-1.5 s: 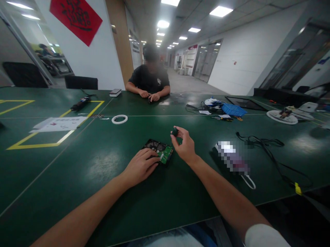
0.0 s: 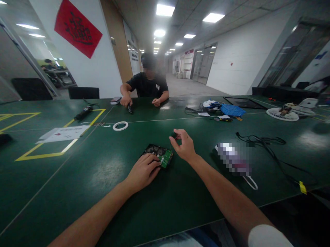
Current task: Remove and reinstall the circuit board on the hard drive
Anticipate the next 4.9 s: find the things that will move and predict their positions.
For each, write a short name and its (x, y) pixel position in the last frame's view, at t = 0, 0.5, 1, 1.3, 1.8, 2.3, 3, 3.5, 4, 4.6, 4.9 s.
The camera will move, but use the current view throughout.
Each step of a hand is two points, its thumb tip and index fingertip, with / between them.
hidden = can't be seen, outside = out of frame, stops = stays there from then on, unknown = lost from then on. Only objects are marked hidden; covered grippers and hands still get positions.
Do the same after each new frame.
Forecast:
left hand: (159, 168)/(161, 165) (162, 172)/(167, 161) (160, 171)/(167, 162) (160, 171)/(167, 162) (160, 171)/(166, 162) (161, 171)/(166, 162) (160, 171)/(167, 162) (160, 170)/(167, 162) stops

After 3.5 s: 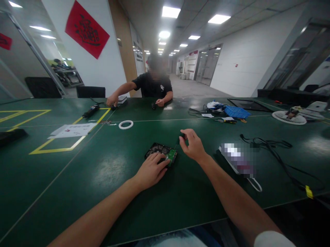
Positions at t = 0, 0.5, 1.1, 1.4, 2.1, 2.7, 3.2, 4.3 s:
dark-handled screwdriver: (181, 138) (181, 137) (181, 139) (181, 138) (181, 138) (180, 137) (181, 139) (193, 141)
left hand: (165, 168)/(172, 160) (165, 168)/(172, 160) (164, 166)/(171, 161) (164, 166)/(169, 161) (164, 167)/(165, 164) (163, 166)/(167, 163) (164, 166)/(169, 162) (172, 161)/(171, 144)
right hand: (181, 138)/(180, 131) (178, 137)/(182, 128) (180, 137)/(180, 130) (179, 136)/(182, 129) (180, 136)/(183, 130) (178, 137)/(181, 130) (176, 136)/(180, 136) (190, 144)/(190, 145)

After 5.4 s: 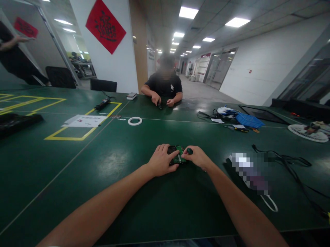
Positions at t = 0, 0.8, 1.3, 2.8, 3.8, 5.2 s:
dark-handled screwdriver: (189, 151) (204, 145) (196, 145) (195, 146) (192, 145) (191, 145)
right hand: (182, 156)/(184, 155) (206, 137)/(204, 142) (198, 136)/(196, 144) (197, 136)/(195, 145) (195, 138)/(190, 141) (193, 139)/(188, 140)

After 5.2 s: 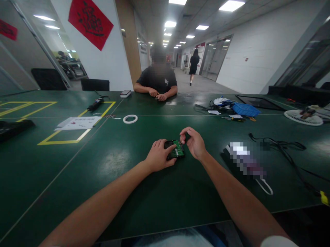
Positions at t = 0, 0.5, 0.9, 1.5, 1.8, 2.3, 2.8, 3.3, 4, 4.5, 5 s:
right hand: (188, 131)/(183, 133) (189, 129)/(186, 136) (187, 131)/(179, 134) (189, 131)/(182, 132) (188, 131)/(184, 132) (187, 131)/(187, 133) (188, 131)/(184, 133) (187, 132)/(184, 132) (186, 133)/(183, 136) (188, 130)/(185, 133) (182, 137)/(182, 131)

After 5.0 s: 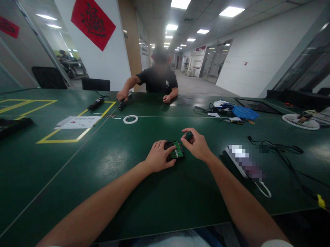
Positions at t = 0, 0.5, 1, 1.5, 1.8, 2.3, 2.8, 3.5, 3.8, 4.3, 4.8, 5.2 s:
black hard drive with green circuit board: (170, 150) (171, 151) (171, 149) (170, 149) (169, 149) (169, 150) (170, 150) (168, 162) (168, 162) (168, 162) (171, 161) (174, 162)
dark-handled screwdriver: (188, 137) (206, 130) (194, 143) (187, 147) (185, 149) (185, 150) (194, 136) (188, 135) (185, 135) (184, 137) (185, 135) (187, 135)
left hand: (174, 160)/(176, 146) (174, 160)/(176, 146) (175, 158)/(175, 145) (175, 158)/(175, 145) (175, 158)/(175, 145) (175, 158)/(175, 145) (177, 159)/(175, 145) (168, 143)/(163, 140) (170, 149)/(167, 145) stops
right hand: (182, 138)/(182, 132) (198, 127)/(201, 126) (191, 146)/(191, 146) (183, 149)/(182, 150) (181, 151)/(180, 152) (181, 152)/(180, 152) (191, 133)/(189, 130) (186, 138)/(187, 129) (183, 139)/(189, 127) (182, 140)/(186, 130) (185, 138)/(186, 129) (186, 136)/(188, 129)

